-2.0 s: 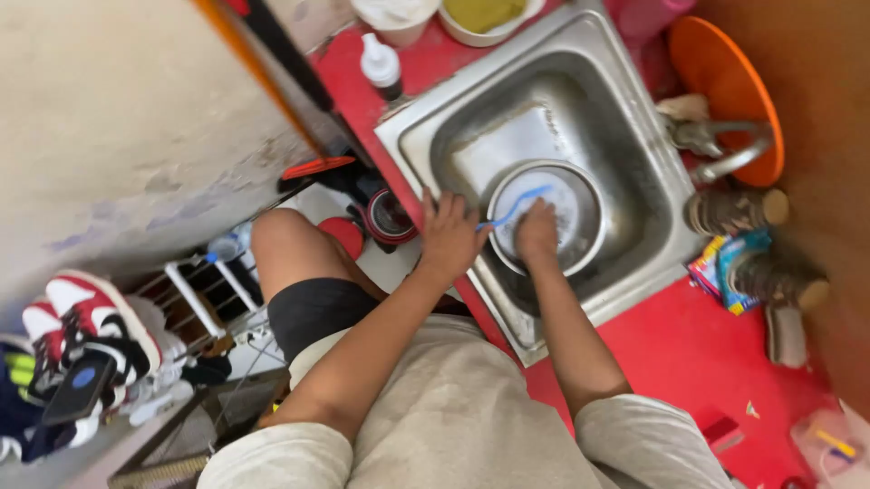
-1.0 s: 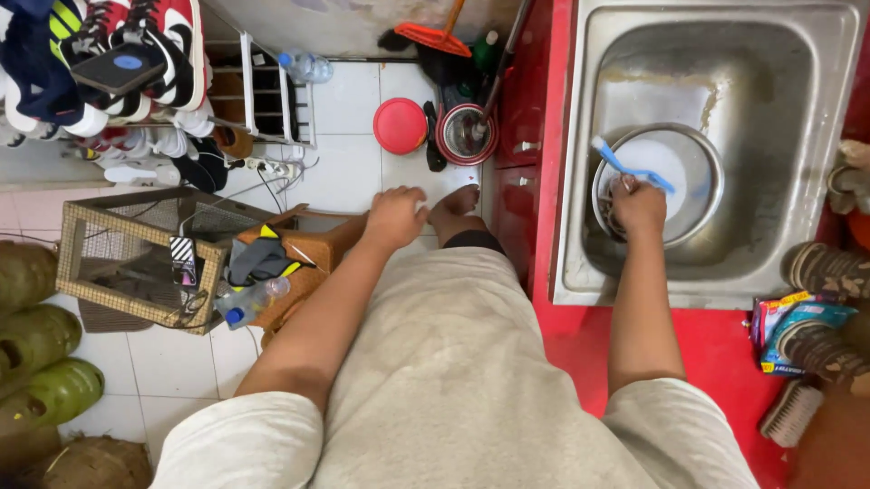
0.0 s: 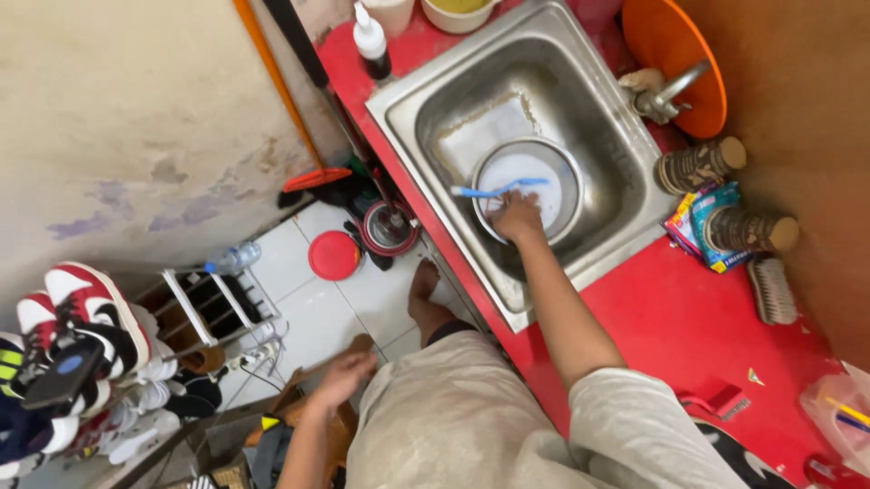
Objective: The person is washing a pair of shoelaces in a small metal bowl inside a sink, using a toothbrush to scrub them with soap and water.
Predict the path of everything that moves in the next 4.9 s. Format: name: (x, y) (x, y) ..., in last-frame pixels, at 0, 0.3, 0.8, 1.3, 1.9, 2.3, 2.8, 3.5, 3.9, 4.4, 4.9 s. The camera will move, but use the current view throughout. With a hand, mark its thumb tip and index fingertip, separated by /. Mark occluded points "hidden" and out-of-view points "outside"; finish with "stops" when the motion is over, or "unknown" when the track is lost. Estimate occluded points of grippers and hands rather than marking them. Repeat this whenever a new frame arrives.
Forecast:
bunch of white and brown shoelaces: (498, 209) (501, 204) (503, 195) (505, 199) (500, 187) (500, 177) (497, 181) (503, 195) (497, 195) (501, 195) (514, 192)
left hand: (375, 356)/(371, 354) (368, 181)/(373, 190) (365, 135)/(367, 152) (367, 120)/(374, 157) (358, 113)/(367, 154) (361, 109)/(367, 154) (362, 120)/(367, 157) (362, 115)/(368, 155) (358, 120)/(367, 159) (363, 117)/(372, 155) (355, 119)/(369, 157)
right hand: (487, 211)/(508, 197) (499, 206)/(509, 197) (497, 199)/(516, 191) (506, 201)/(522, 195) (495, 196)/(511, 187) (498, 169)/(500, 177) (494, 170)/(495, 177) (496, 202)/(521, 191) (494, 198)/(500, 189) (505, 203)/(514, 187) (518, 193)/(521, 180)

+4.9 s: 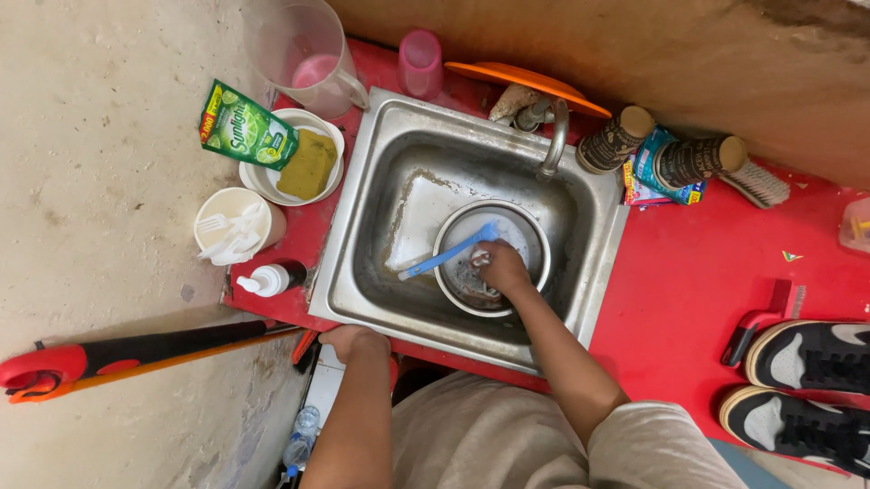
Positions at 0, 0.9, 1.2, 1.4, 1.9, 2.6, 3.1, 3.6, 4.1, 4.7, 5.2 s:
bunch of white and brown shoelaces: (480, 261) (477, 272) (473, 262) (476, 263) (470, 265) (477, 264) (494, 257) (502, 264) (512, 258) (502, 264) (513, 245)
left hand: (314, 341)/(348, 341) (318, 345)/(352, 340) (318, 345)/(353, 342) (314, 345)/(350, 339) (317, 343)/(348, 344) (330, 335)/(353, 344) (319, 335)/(349, 333) (318, 320)/(341, 327) (321, 323)/(338, 324) unknown
right hand: (484, 261)/(477, 244) (471, 294)/(494, 247) (477, 278)/(483, 257) (463, 264)/(475, 284) (466, 269)/(465, 267) (466, 271)/(487, 249) (485, 260)/(490, 249) (486, 259)/(494, 234) (528, 209)/(520, 229) (496, 245)/(489, 236) (494, 244)/(506, 252)

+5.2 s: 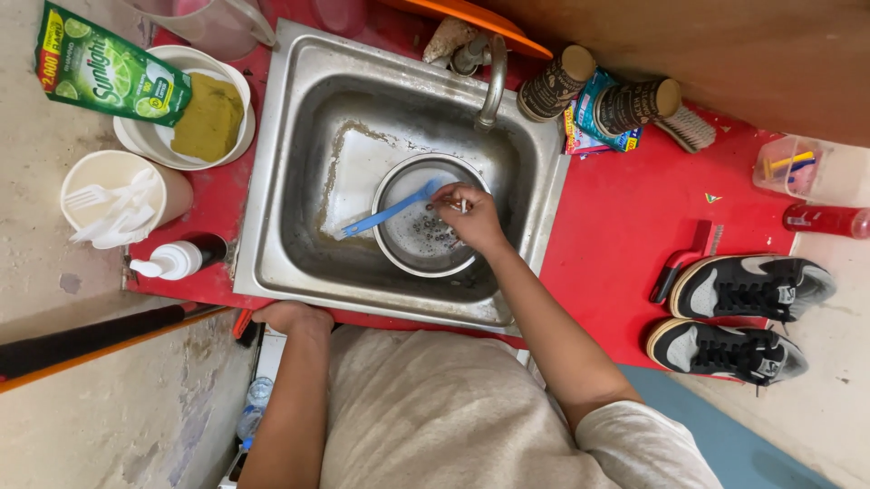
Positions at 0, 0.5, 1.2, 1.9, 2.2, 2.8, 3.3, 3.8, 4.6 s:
bunch of white and brown shoelaces: (455, 206) (446, 209) (441, 209) (448, 211) (430, 224) (425, 221) (448, 211) (444, 222) (448, 202)
right hand: (435, 206)/(449, 214) (421, 194)/(437, 188) (459, 150)/(427, 185) (459, 151)/(443, 201) (433, 221)/(432, 203) (414, 227)/(418, 208) (444, 181)/(441, 192) (438, 165)/(439, 201) (443, 236)/(437, 204)

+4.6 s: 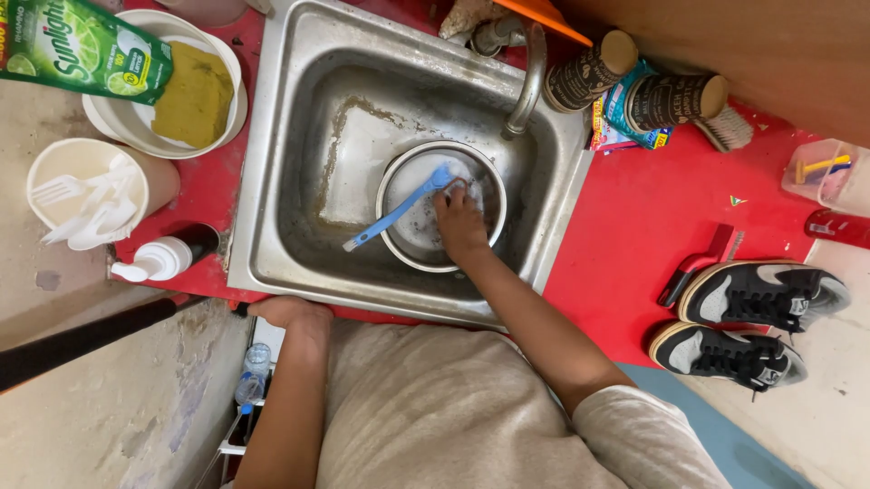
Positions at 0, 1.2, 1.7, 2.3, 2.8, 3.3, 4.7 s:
bunch of white and brown shoelaces: (455, 193) (436, 227) (468, 223) (467, 221) (472, 219) (487, 217) (471, 195)
left hand: (232, 301)/(263, 300) (234, 299)/(264, 294) (229, 305)/(261, 296) (226, 331)/(264, 314) (224, 334)/(267, 308) (229, 330)/(270, 304) (397, 292)/(393, 293)
right hand: (448, 229)/(443, 195) (426, 236)/(432, 220) (453, 221)/(452, 206) (448, 198)/(454, 209) (462, 199)/(472, 213) (500, 194)/(510, 205) (454, 178)/(458, 159)

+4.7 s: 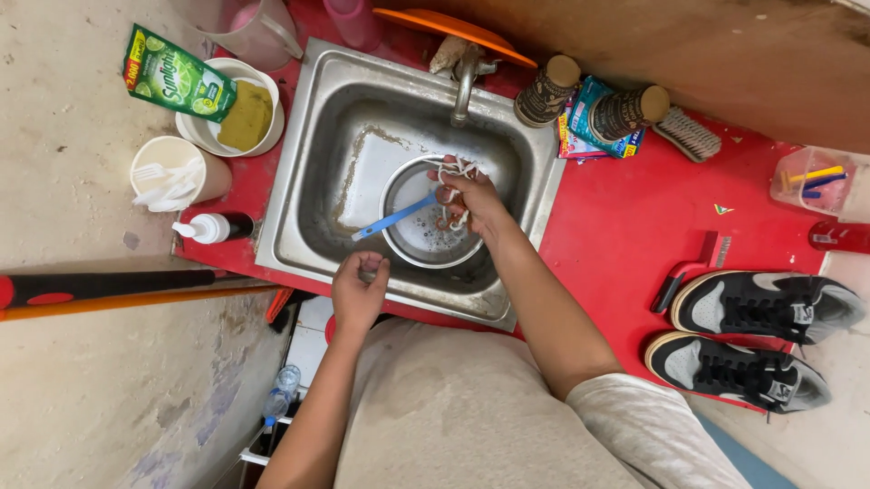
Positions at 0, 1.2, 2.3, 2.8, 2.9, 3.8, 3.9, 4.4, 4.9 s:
bunch of white and brown shoelaces: (455, 190) (468, 195) (424, 192) (451, 158) (454, 153) (440, 138) (451, 127) (449, 158) (434, 188)
left hand: (384, 263)/(381, 263) (445, 125)/(479, 99) (425, 163)/(433, 172) (462, 133)/(458, 139) (464, 136)/(462, 130) (433, 124)/(447, 122) (442, 130)/(460, 129) (463, 140)/(470, 143) (474, 196)/(459, 178)
right hand: (439, 173)/(445, 161) (481, 136)/(468, 182) (460, 146)/(483, 99) (482, 121)/(482, 129) (495, 121)/(488, 110) (431, 131)/(429, 107) (449, 111)/(443, 125) (446, 160)/(455, 156) (451, 182)/(434, 133)

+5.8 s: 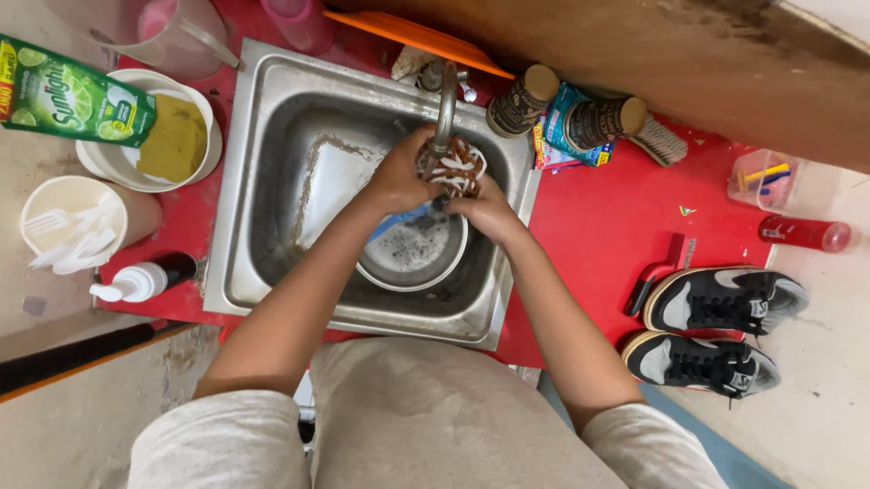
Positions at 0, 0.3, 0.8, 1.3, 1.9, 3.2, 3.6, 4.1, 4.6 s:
bunch of white and brown shoelaces: (454, 167) (462, 178) (464, 185) (463, 187) (448, 188) hidden (442, 176) (363, 165) (352, 239)
blue toothbrush: (390, 221) (390, 221) (390, 221) (390, 221) (390, 221) (390, 221) (390, 221) (390, 221) (419, 276)
left hand: (446, 195)/(445, 138) (453, 195)/(442, 149) (449, 183)/(444, 171) (443, 175)/(444, 166) (420, 151)/(454, 163) (439, 213)/(433, 199) (445, 186)/(434, 158) (380, 163)/(370, 168) (363, 227)/(366, 221)
right hand: (441, 207)/(438, 183) (459, 219)/(458, 179) (478, 222)/(483, 165) (503, 192)/(479, 166) (491, 195)/(473, 169) (452, 184)/(455, 191) (434, 197)/(430, 192) (424, 217)/(422, 187) (412, 263)/(412, 227)

